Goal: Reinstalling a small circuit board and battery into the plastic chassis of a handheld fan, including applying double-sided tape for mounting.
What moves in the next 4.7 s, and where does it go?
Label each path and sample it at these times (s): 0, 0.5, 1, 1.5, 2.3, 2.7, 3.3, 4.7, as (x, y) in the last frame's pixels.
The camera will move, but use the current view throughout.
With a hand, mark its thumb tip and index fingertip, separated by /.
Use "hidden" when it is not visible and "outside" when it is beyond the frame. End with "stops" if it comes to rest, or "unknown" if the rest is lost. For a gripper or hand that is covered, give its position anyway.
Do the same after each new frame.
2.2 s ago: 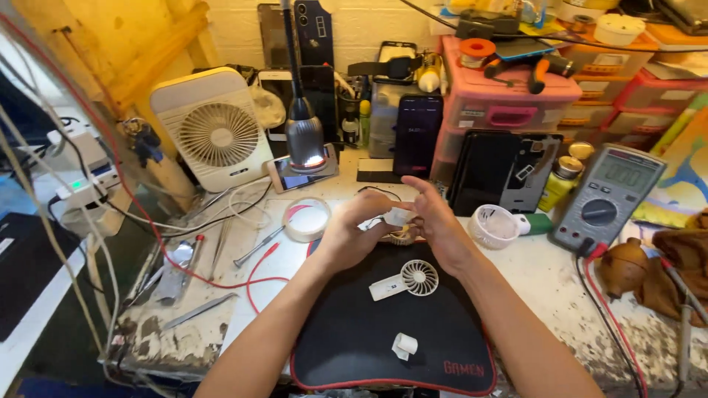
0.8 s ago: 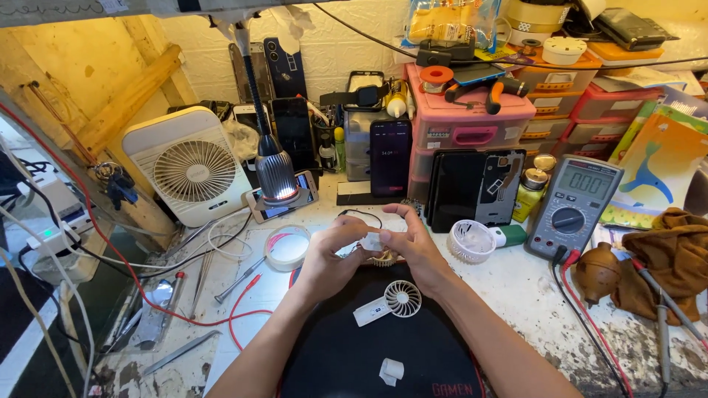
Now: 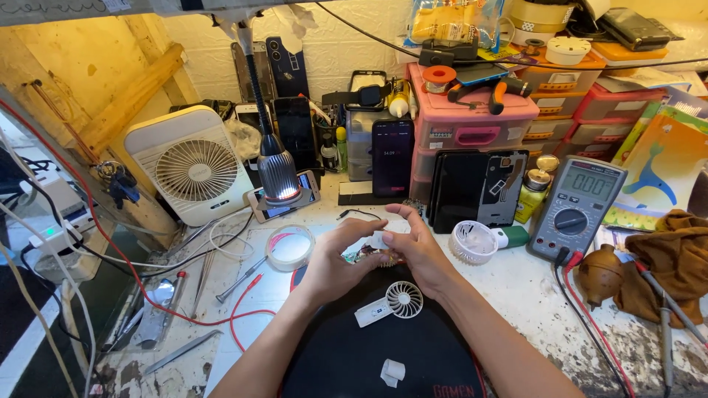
green cylindrical battery: (363, 245) (361, 242) (351, 230) (345, 229) (344, 233) (346, 228) (346, 231) (358, 235)
left hand: (388, 256)/(384, 224) (375, 245)/(381, 229) (362, 233)/(364, 223) (353, 230)/(354, 223) (357, 231)/(355, 225) (359, 228)/(355, 220) (359, 230)/(357, 217) (365, 239)/(363, 222)
right hand: (381, 235)/(387, 208) (381, 231)/(389, 203) (383, 255)/(369, 228) (375, 253)/(362, 228) (370, 250)/(358, 224) (376, 248)/(363, 221) (370, 250)/(355, 219) (379, 229)/(378, 222)

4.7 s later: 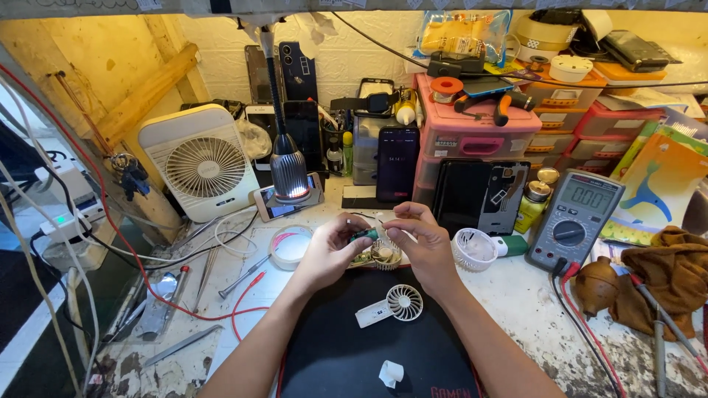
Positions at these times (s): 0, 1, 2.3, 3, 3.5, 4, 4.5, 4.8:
right hand: (386, 229)/(385, 223) (388, 231)/(386, 219) (382, 234)/(382, 227) (378, 241)/(379, 230) (379, 233)/(386, 210) (383, 229)/(395, 210) (383, 235)/(396, 218) (390, 233)/(384, 208)

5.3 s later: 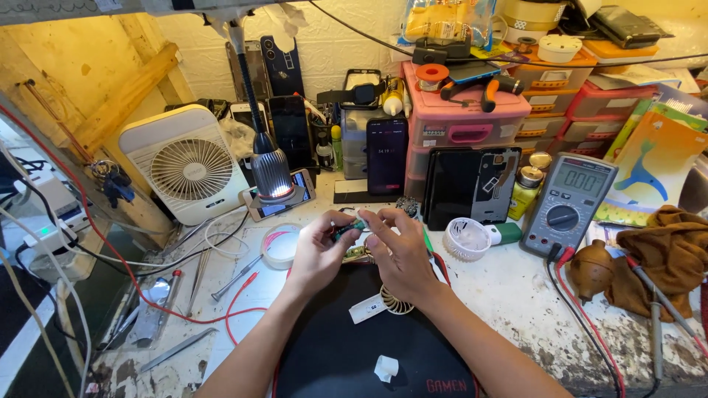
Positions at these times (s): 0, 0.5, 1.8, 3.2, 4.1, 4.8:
right hand: (372, 237)/(358, 210) (376, 242)/(359, 212) (383, 229)/(370, 206) (372, 225)/(371, 216) (370, 227)/(372, 213) (378, 229)/(382, 209)

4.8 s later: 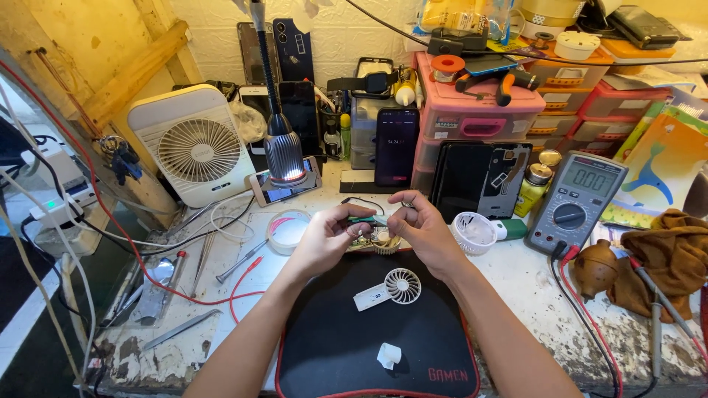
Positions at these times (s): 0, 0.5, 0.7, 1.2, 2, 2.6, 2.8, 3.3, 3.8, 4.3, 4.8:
green cylindrical battery: (364, 220) (365, 224) (367, 225) (367, 228) (368, 223) (375, 225) (374, 228) (381, 227) (376, 228) (378, 232) (383, 228)
left hand: (369, 225)/(374, 213) (373, 229)/(373, 215) (376, 232)/(376, 219) (376, 236)/(371, 204) (371, 228)/(372, 207) (368, 220)/(373, 216) (368, 224)/(373, 220) (371, 223)/(373, 218) (382, 233)/(379, 224) (379, 235)/(378, 225) (379, 223)/(385, 227)
right hand: (387, 219)/(392, 200) (384, 225)/(394, 201) (383, 226)/(395, 204) (376, 228)/(394, 204) (388, 216)/(390, 241) (393, 213)/(397, 239) (388, 217)/(397, 242) (395, 213)/(401, 240) (394, 212)/(400, 240) (394, 212)/(401, 241) (406, 202)/(408, 236)

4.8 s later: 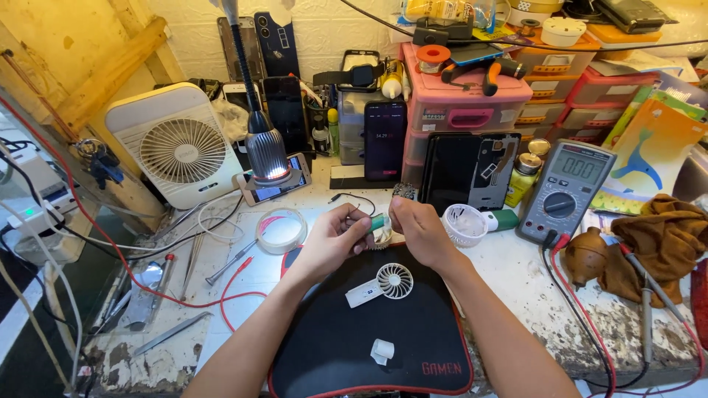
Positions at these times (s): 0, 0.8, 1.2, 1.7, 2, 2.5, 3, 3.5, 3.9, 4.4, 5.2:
green cylindrical battery: (373, 223) (369, 224) (361, 226) (364, 226) (366, 224) (367, 219) (358, 214) (366, 214) (363, 212) (366, 211) (356, 206)
left hand: (368, 219)/(374, 223) (368, 216)/(366, 228) (363, 211)/(361, 228) (366, 212)/(363, 227) (366, 213)/(364, 227) (366, 217)/(368, 219) (358, 214)/(359, 214) (369, 215)/(371, 213) (366, 216)/(369, 211) (367, 217)/(369, 213) (358, 210)/(360, 208)
right hand: (395, 197)/(398, 231) (383, 204)/(388, 229) (386, 201)/(389, 230) (376, 206)/(389, 227) (379, 204)/(386, 228) (387, 204)/(383, 227) (376, 219)/(376, 209) (375, 210)/(375, 212) (378, 208)/(374, 204) (379, 207)/(376, 203) (365, 222)/(358, 211)

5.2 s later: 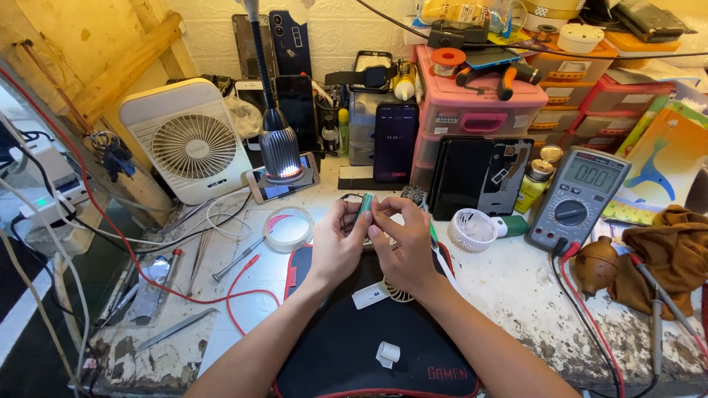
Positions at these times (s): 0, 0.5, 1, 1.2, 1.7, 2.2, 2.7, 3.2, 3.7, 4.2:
green cylindrical battery: (365, 207) (377, 221) (376, 217) (376, 219) (381, 223) (385, 227) (378, 220) (373, 224) (343, 206) (344, 208)
left hand: (367, 211)/(369, 209) (375, 215)/(383, 221) (380, 224)/(380, 215) (381, 225)/(378, 212) (375, 230)/(385, 224) (386, 229)/(389, 219) (371, 221)/(380, 213) (369, 215)/(376, 217) (347, 203)/(343, 200) (346, 207)/(344, 198)
right hand: (374, 223)/(367, 212) (390, 202)/(380, 196) (399, 199)/(387, 187) (412, 192)/(396, 224) (400, 203)/(403, 234) (418, 189)/(402, 237) (390, 223)/(380, 200) (386, 215)/(380, 196) (374, 352)/(386, 334) (401, 331)/(390, 342)

